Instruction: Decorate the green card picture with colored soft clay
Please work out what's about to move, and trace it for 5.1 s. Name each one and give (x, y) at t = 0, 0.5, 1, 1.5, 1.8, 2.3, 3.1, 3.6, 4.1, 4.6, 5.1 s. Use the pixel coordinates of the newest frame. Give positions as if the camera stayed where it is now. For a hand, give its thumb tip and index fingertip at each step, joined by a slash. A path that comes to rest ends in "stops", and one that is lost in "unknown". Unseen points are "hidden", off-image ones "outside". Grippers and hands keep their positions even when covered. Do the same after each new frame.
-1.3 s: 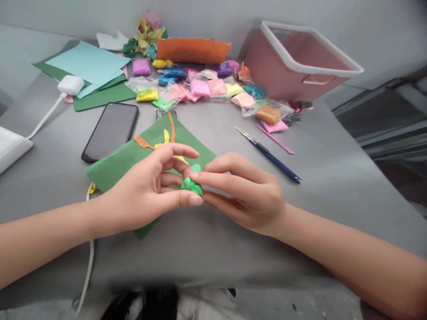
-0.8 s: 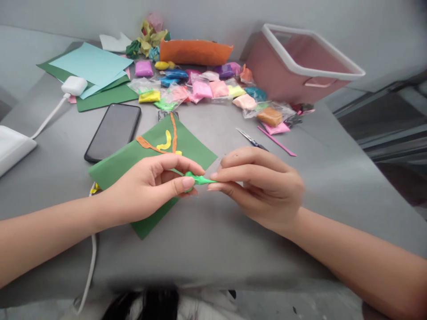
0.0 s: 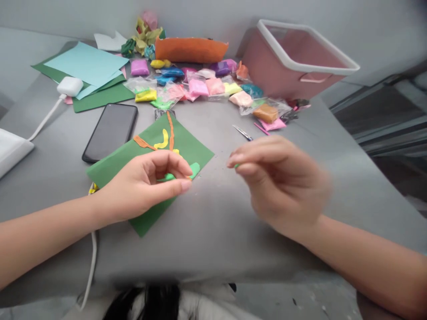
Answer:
green clay lump: (169, 178) (162, 157) (166, 157) (166, 159) (167, 159) (167, 159) (162, 175) (156, 171) hidden hidden hidden
left hand: (195, 185)/(188, 178) (180, 161)/(176, 152) (174, 143)/(176, 160) (173, 144)/(176, 162) (172, 145)/(177, 162) (172, 144)/(177, 162) (196, 182)/(194, 165) (192, 174)/(185, 162) (175, 164)/(178, 158) (183, 189)/(188, 171) (185, 188)/(190, 170)
right hand: (235, 169)/(229, 172) (212, 142)/(214, 147) (206, 160)/(210, 163) (206, 166)/(212, 179) (206, 166)/(205, 169) (206, 166)/(204, 168) (197, 180)/(188, 179) (200, 180)/(193, 179) (202, 173)/(194, 177) (199, 174)/(192, 178) (199, 179)/(193, 180)

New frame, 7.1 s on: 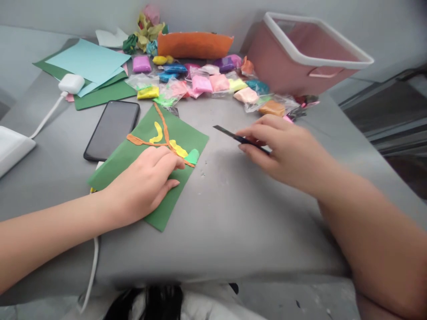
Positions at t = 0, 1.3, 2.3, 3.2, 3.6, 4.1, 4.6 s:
blue craft knife: (243, 140) (217, 160) (210, 155) (212, 162) (211, 163) (211, 163) (215, 155)
left hand: (172, 176)/(177, 172) (177, 177)/(169, 165) (178, 178)/(172, 163) (179, 176)/(183, 154) (179, 176)/(183, 156) (179, 176)/(182, 156) (179, 176)/(183, 149)
right hand: (244, 148)/(232, 143) (218, 166)/(196, 160) (227, 164)/(205, 159) (233, 169)/(210, 165) (230, 169)/(208, 165) (230, 171)/(207, 167) (233, 164)/(211, 159)

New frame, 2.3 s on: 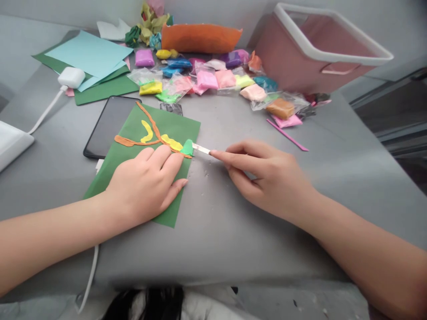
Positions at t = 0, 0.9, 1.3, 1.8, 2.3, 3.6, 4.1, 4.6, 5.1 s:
blue craft knife: (215, 154) (217, 162) (216, 163) (216, 163) (220, 154) (208, 161) (213, 161) (215, 160) (216, 158)
left hand: (181, 177)/(175, 161) (182, 175)/(186, 152) (182, 176)/(186, 154) (182, 176)/(185, 154) (182, 176)/(187, 148) (185, 181)/(181, 151) (184, 182)/(181, 156) stops
right hand: (233, 164)/(210, 158) (239, 169)/(215, 164) (236, 170)/(212, 165) (236, 171)/(211, 167) (240, 164)/(215, 159) (223, 170)/(201, 164) (222, 168)/(201, 163) (218, 166)/(200, 159) (218, 165)/(201, 156)

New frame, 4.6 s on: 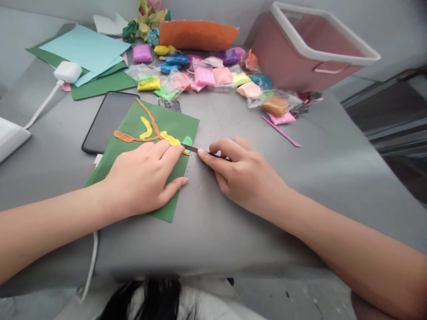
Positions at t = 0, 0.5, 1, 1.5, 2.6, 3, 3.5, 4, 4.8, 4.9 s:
green card with clay picture: (145, 154) (145, 154) (145, 154) (152, 148) (142, 141) (143, 140) (143, 140) (139, 141) stops
green clay lump: hidden hidden hidden hidden hidden hidden (207, 146) (192, 149) (211, 168) (208, 176)
blue craft knife: (212, 155) (213, 153) (209, 140) (249, 128) (264, 132) stops
left hand: (182, 177)/(178, 151) (182, 176)/(177, 151) (182, 176)/(177, 153) (177, 181)/(178, 160) (167, 161)/(168, 140) (165, 156)/(175, 140) (179, 165)/(179, 134) (180, 187)/(177, 141) (179, 186)/(175, 148) (179, 186)/(176, 149)
right hand: (215, 161)/(198, 155) (215, 160)/(198, 152) (222, 149)/(204, 143) (246, 131)/(237, 129) (203, 171)/(190, 152) (209, 159)/(195, 153) (211, 151)/(201, 150) (196, 153)/(195, 154) (214, 172)/(204, 166) (215, 177)/(204, 174)

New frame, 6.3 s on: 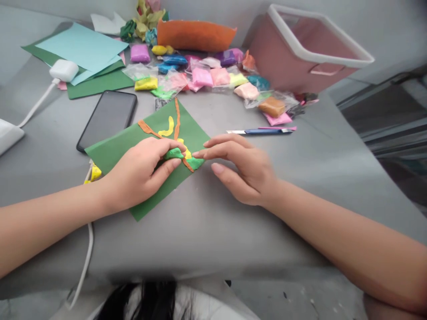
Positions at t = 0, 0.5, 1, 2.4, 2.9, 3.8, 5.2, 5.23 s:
green card with clay picture: (151, 155) (151, 155) (151, 155) (151, 155) (151, 155) (151, 155) (165, 168) (167, 165)
green clay lump: (174, 155) (174, 154) (167, 143) (183, 154) (189, 173) hidden (153, 150) (156, 150)
left hand: (179, 161)/(183, 153) (180, 160)/(183, 153) (178, 152)/(178, 144) (190, 164)/(187, 156) (202, 186)/(202, 179) (191, 165)/(181, 184) (170, 156)/(180, 147) (168, 156)/(180, 147)
right hand: (215, 168)/(199, 165) (212, 172)/(192, 165) (213, 173)/(193, 162) (209, 164)/(200, 158) (204, 181)/(197, 184) (257, 121)/(238, 118) (225, 152)/(229, 143) (225, 150)/(226, 141)

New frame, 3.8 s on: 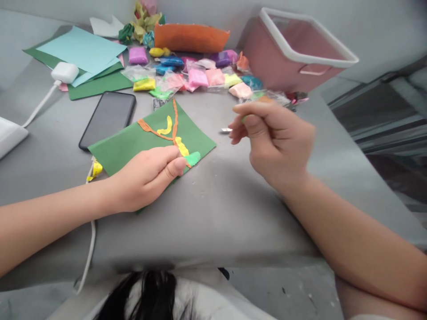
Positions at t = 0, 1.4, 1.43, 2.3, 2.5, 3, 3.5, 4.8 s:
green card with clay picture: (152, 147) (164, 164) (165, 161) stops
green clay lump: hidden (152, 147) (155, 147) (163, 162) (159, 159) hidden hidden hidden
left hand: (188, 160)/(179, 178) (168, 152)/(178, 144) (167, 153)/(178, 144) (199, 167)/(197, 149) (196, 170)/(190, 150) (189, 144)/(190, 145) (176, 123)/(178, 133) (186, 141)/(184, 152)
right hand: (247, 118)/(229, 116) (218, 147)/(222, 139) (219, 145)/(219, 137) (199, 170)/(190, 168) (194, 171)/(184, 168) (234, 134)/(229, 149) (201, 159)/(202, 165) (190, 174)/(185, 176)

